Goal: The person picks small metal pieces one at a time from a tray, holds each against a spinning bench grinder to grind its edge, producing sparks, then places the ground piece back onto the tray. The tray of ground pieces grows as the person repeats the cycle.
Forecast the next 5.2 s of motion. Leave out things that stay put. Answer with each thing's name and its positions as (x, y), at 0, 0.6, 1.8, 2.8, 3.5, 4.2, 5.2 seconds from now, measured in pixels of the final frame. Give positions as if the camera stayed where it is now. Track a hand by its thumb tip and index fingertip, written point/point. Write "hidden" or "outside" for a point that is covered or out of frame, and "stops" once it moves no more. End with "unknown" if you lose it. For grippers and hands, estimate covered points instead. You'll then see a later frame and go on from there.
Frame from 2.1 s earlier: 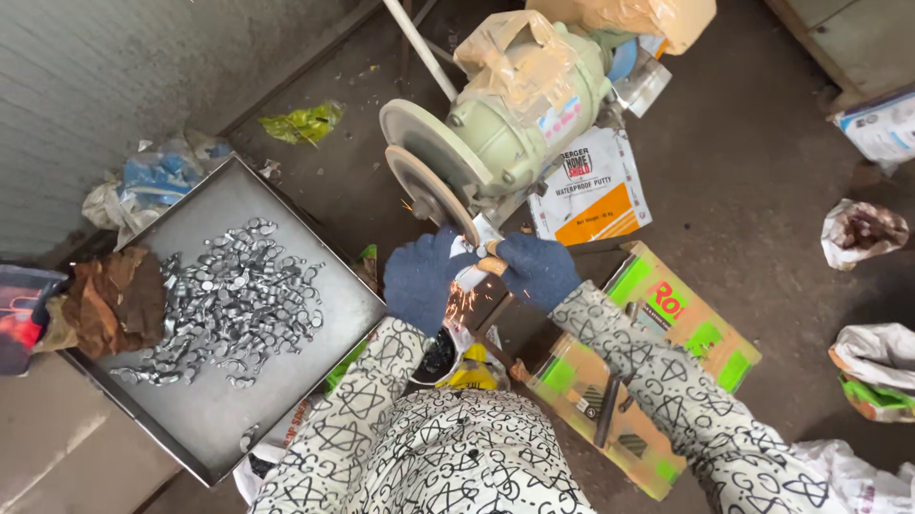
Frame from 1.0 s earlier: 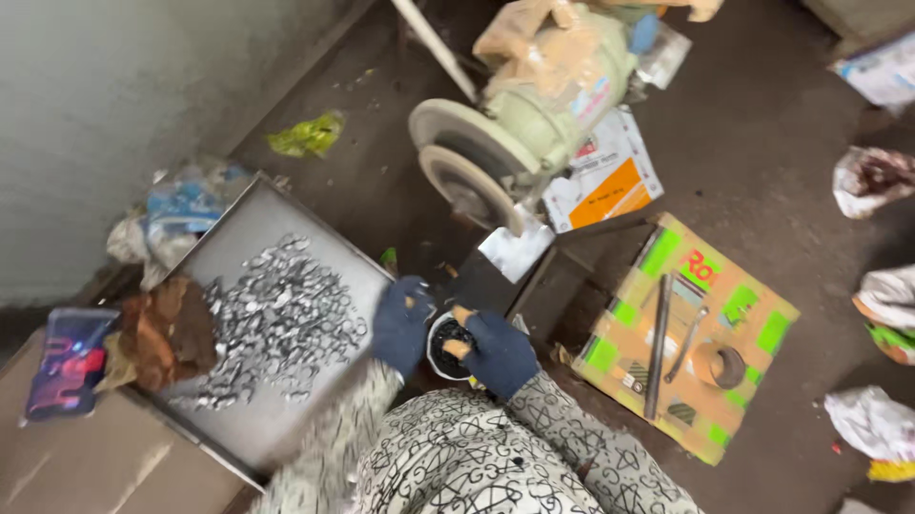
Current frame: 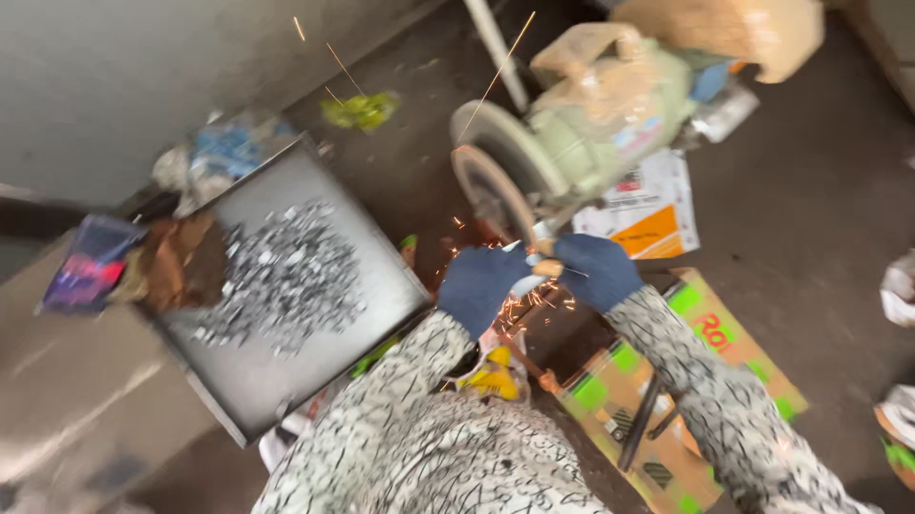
small metal piece: hidden hidden hidden hidden hidden (436, 294) (524, 276)
left hand: (522, 281)/(526, 273) (390, 263)/(389, 257) (514, 269)/(516, 246) (467, 279)/(456, 262) (369, 263)/(362, 249) (442, 299)/(434, 280) (494, 275)/(489, 256)
right hand: (544, 268)/(545, 246) (461, 341)/(461, 331) (535, 285)/(545, 271) (538, 332)/(521, 335) (400, 295)/(411, 277) (452, 352)/(462, 324) (521, 289)/(535, 270)

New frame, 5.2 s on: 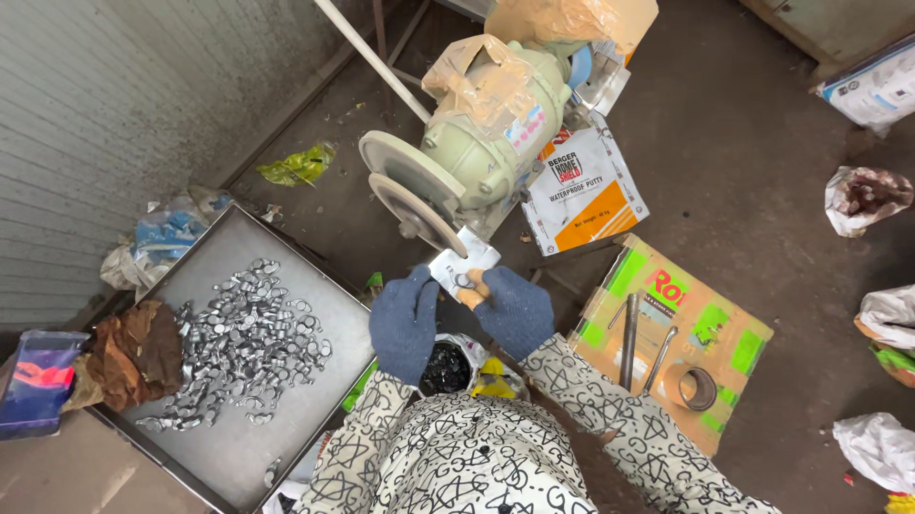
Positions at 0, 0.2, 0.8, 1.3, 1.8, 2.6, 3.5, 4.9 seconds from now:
small metal piece: (463, 281) (464, 275) (471, 265) hidden hidden hidden hidden hidden
small metal piece: hidden hidden hidden hidden (411, 310) (473, 264) hidden hidden
left hand: (435, 288)/(426, 271) (442, 283)/(435, 265) (465, 283)/(455, 270) (392, 300)/(363, 288) (409, 312)/(403, 290) (460, 277)/(451, 269) (319, 328)/(310, 315) (457, 280)/(461, 269)
right hand: (462, 294)/(472, 273) (465, 286)/(474, 267) (480, 275)/(480, 255) (491, 331)/(479, 340) (423, 353)/(434, 319) (477, 280)/(480, 260) (438, 362)/(427, 358) (479, 272)/(484, 252)

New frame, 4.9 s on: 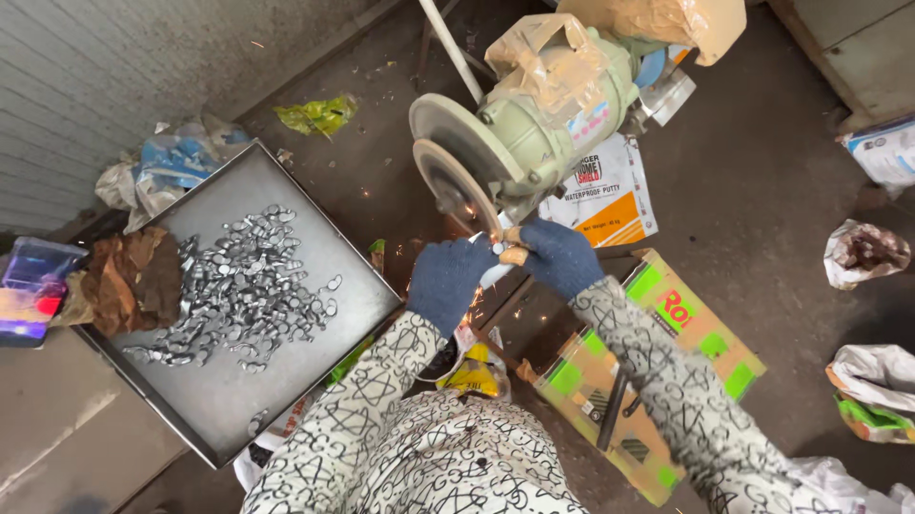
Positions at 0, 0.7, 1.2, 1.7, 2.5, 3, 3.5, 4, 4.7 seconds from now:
small metal piece: hidden (444, 305) (500, 248) (501, 252) (505, 312) hidden hidden hidden hidden
left hand: (481, 266)/(486, 255) (430, 306)/(434, 280) (483, 257)/(475, 250) (491, 259)/(481, 248) (472, 334)/(486, 309) (438, 361)/(439, 336) (418, 328)/(431, 296) (478, 272)/(487, 258) (479, 270)/(479, 258)
right hand: (504, 262)/(512, 242) (447, 327)/(457, 310) (501, 267)/(512, 250) (502, 266)/(513, 250) (510, 323)/(510, 296) (490, 341)/(477, 338) (431, 346)/(435, 325) (496, 281)/(504, 265) (502, 267)/(507, 249)

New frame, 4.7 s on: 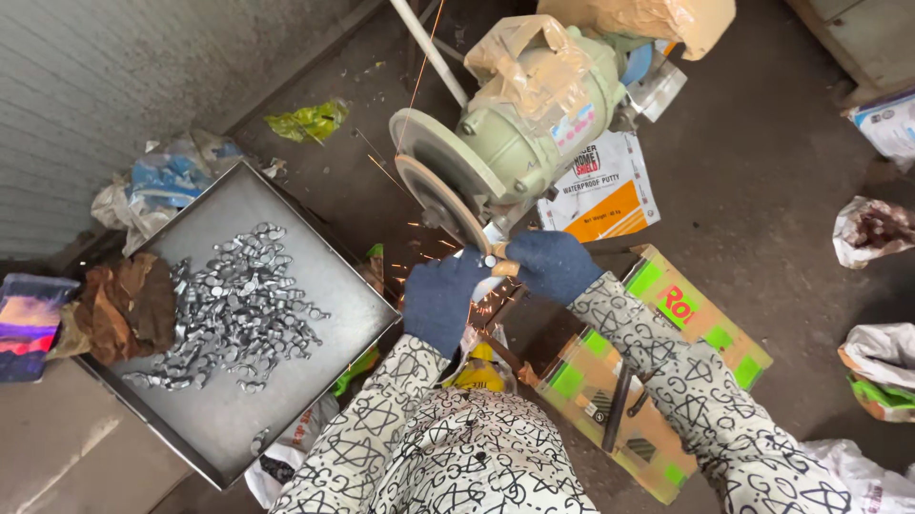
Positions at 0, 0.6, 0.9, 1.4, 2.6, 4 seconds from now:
small metal piece: hidden hidden (451, 315) (492, 260) hidden hidden
left hand: (473, 279)/(472, 266) (341, 329)/(349, 312) (437, 314)/(436, 295) (478, 266)/(472, 258) (403, 315)/(402, 290) (344, 313)/(334, 297)
right hand: (495, 274)/(500, 256) (454, 352)/(443, 351) (443, 337)/(453, 304) (491, 276)/(502, 259) (434, 357)/(427, 324) (450, 370)/(444, 359)

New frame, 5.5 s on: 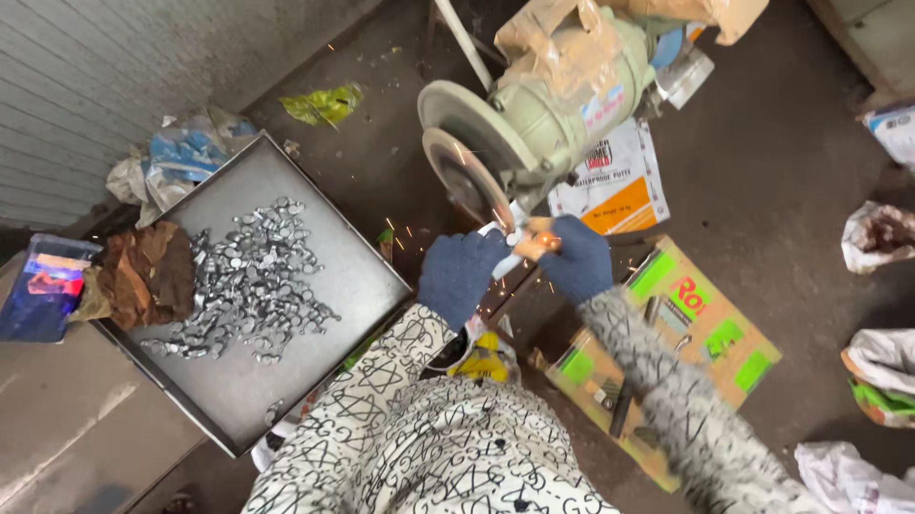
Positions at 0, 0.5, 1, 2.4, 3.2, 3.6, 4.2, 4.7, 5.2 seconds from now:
small metal piece: hidden hidden hidden hidden hidden hidden (429, 287) (503, 259) (511, 239)
left hand: (499, 266)/(504, 256) (332, 267)/(339, 256) (478, 258)/(484, 243) (481, 251)/(486, 236) (497, 257)/(494, 244) (451, 284)/(447, 255) (423, 280)/(422, 258) (490, 256)/(491, 234) (497, 246)/(485, 237)
right hand: (529, 243)/(532, 229) (454, 337)/(466, 324) (513, 263)/(519, 249) (506, 258)/(519, 242) (514, 252)/(516, 232) (541, 295)/(510, 294) (480, 327)/(474, 298) (508, 274)/(514, 253) (514, 254)/(523, 237)

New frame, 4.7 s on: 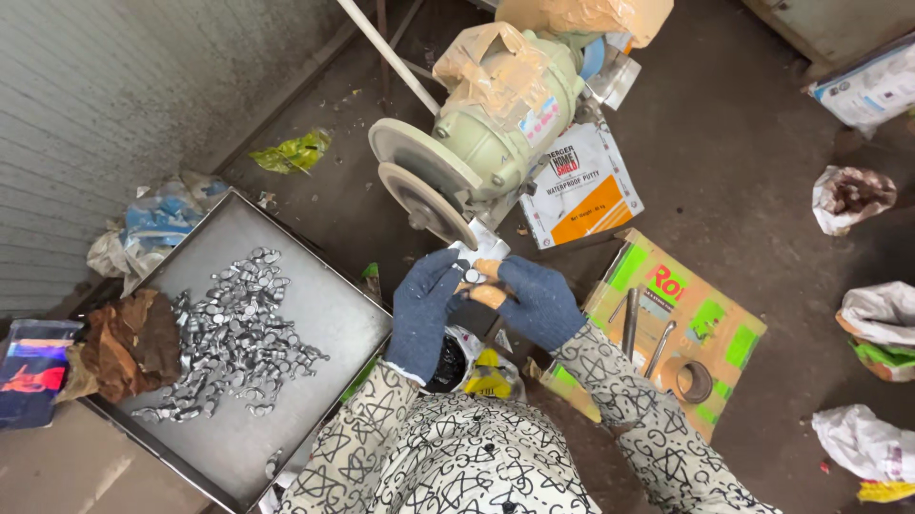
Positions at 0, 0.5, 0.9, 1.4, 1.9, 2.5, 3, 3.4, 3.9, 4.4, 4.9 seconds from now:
small metal piece: (472, 276) (480, 255) (477, 254) hidden hidden hidden hidden hidden hidden hidden hidden
small metal piece: hidden hidden hidden hidden (467, 282) (478, 257) hidden hidden hidden hidden hidden
small metal piece: hidden hidden hidden hidden hidden hidden hidden hidden hidden (446, 308) (473, 263)
left hand: (459, 275)/(458, 254) (468, 264)/(455, 257) (468, 273)/(470, 257) (293, 283)/(271, 269) (458, 284)/(453, 258) (466, 272)/(466, 260) (373, 319)/(348, 295) (329, 311)/(325, 301) (376, 352)/(380, 325) (432, 308)/(433, 292) (457, 270)/(454, 252)
right hand: (478, 290)/(481, 268) (484, 269)/(490, 252) (487, 267)/(483, 245) (472, 341)/(453, 348) (466, 302)/(472, 276) (486, 267)/(485, 249) (496, 339)/(485, 344) (434, 358)/(428, 363) (427, 360)/(432, 338) (448, 324)/(452, 303) (475, 278)/(486, 262)

